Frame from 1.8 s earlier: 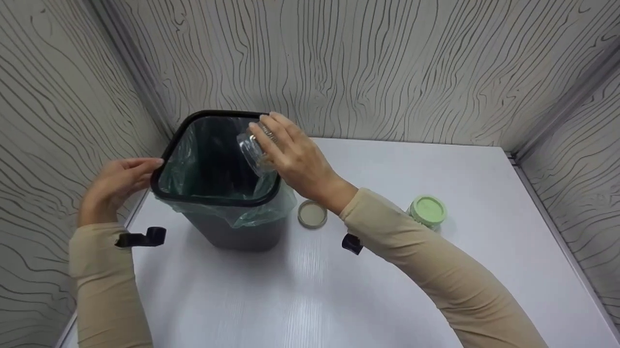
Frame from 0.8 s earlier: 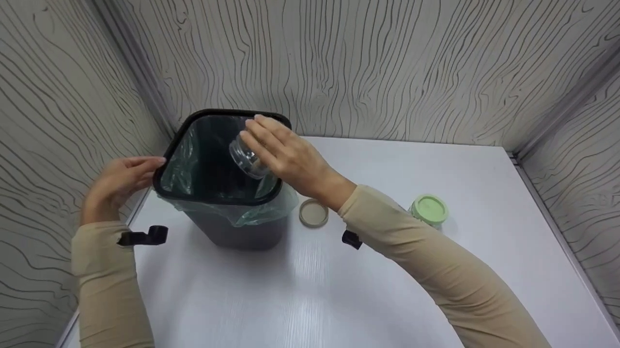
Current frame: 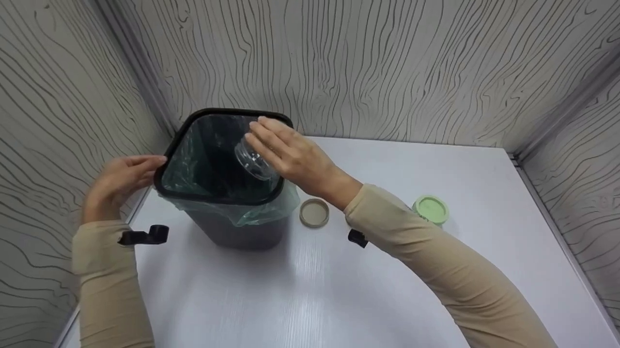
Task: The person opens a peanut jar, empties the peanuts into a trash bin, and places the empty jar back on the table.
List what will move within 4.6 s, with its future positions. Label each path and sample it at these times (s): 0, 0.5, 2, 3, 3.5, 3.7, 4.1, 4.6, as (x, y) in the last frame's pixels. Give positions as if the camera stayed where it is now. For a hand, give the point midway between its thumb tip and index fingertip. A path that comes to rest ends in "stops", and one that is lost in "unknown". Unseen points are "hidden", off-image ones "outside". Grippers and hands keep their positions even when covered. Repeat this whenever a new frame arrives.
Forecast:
clear plastic jar: (258, 156) (262, 152) (262, 151) (267, 151) (282, 142) (290, 143) (300, 143) (314, 151)
right hand: (268, 144) (268, 148) (259, 159) (276, 148) (302, 139) (309, 142) (315, 148) (327, 157)

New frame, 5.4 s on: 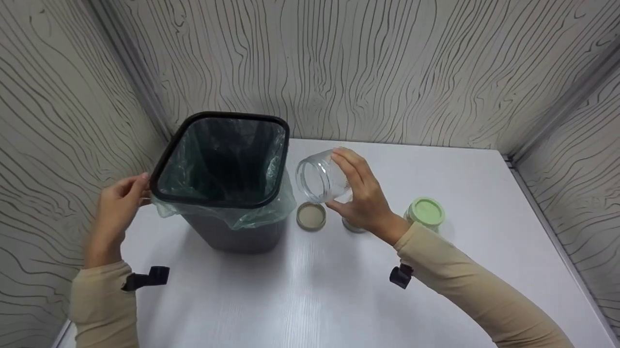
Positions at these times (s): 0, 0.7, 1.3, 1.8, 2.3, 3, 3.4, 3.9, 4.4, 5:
clear plastic jar: (324, 175) (324, 198) (325, 210) (323, 219) (322, 225) (322, 227) (320, 230) (320, 231) (317, 235) (313, 238)
left hand: (157, 184) (160, 203) (174, 235) (196, 254) (223, 265) (251, 268) (267, 269) (285, 272) (300, 277) (318, 290)
right hand: (335, 184) (335, 206) (333, 218) (332, 228) (330, 235) (329, 236) (326, 237) (326, 239) (322, 244) (320, 247)

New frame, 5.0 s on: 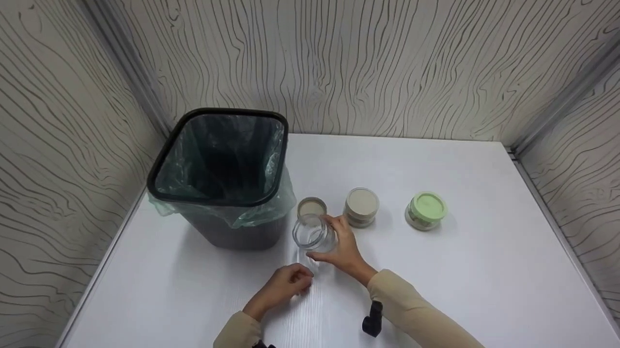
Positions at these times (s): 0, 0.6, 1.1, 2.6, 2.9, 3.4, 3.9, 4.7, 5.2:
left hand: (320, 286) (334, 290) (337, 294) (344, 280) (347, 275) (349, 272) (352, 267) stops
right hand: (321, 243) (317, 249) (315, 249) (341, 237) (355, 236) (377, 222) (370, 213) (369, 210) (373, 219)

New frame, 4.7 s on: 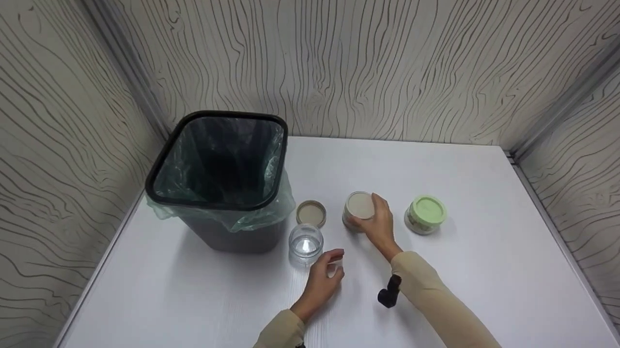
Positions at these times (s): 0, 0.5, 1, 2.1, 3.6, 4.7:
clear plastic jar: (356, 218) (359, 227) (361, 232) (361, 251) (351, 263) (350, 267)
beige jar lid: (360, 205) (364, 213) (366, 219) (367, 237) (360, 252) (362, 258)
right hand: (369, 214) (372, 222) (373, 227) (375, 245) (364, 260) (366, 267)

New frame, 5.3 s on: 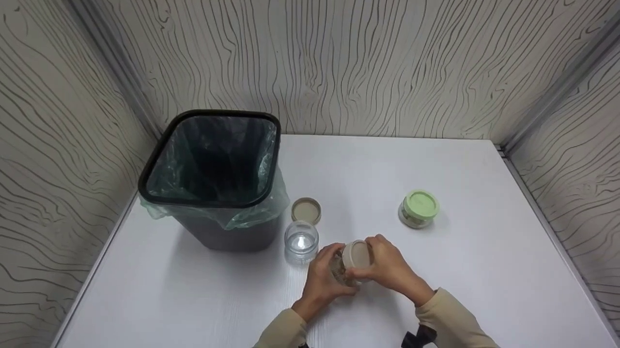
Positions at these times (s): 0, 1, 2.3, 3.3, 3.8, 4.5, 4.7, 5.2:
left hand: (360, 275) (357, 273) (356, 273) (356, 276) (356, 275) (354, 272) (354, 270) (355, 263)

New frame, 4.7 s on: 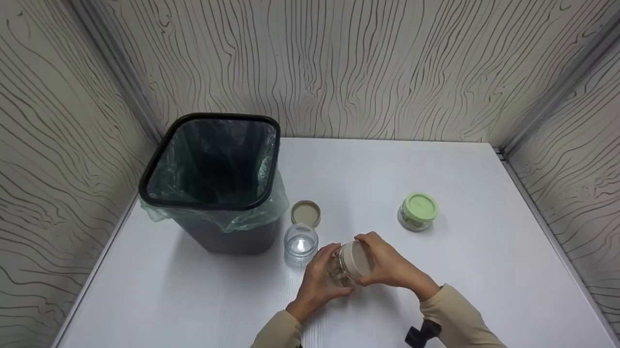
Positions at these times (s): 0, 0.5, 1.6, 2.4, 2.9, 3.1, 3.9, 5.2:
beige jar lid: (357, 259) (360, 251) (374, 244) (381, 232) (378, 229) (377, 227) (374, 225) (360, 220)
right hand: (364, 267) (365, 260) (375, 253) (382, 240) (379, 237) (380, 234) (378, 231) (369, 227)

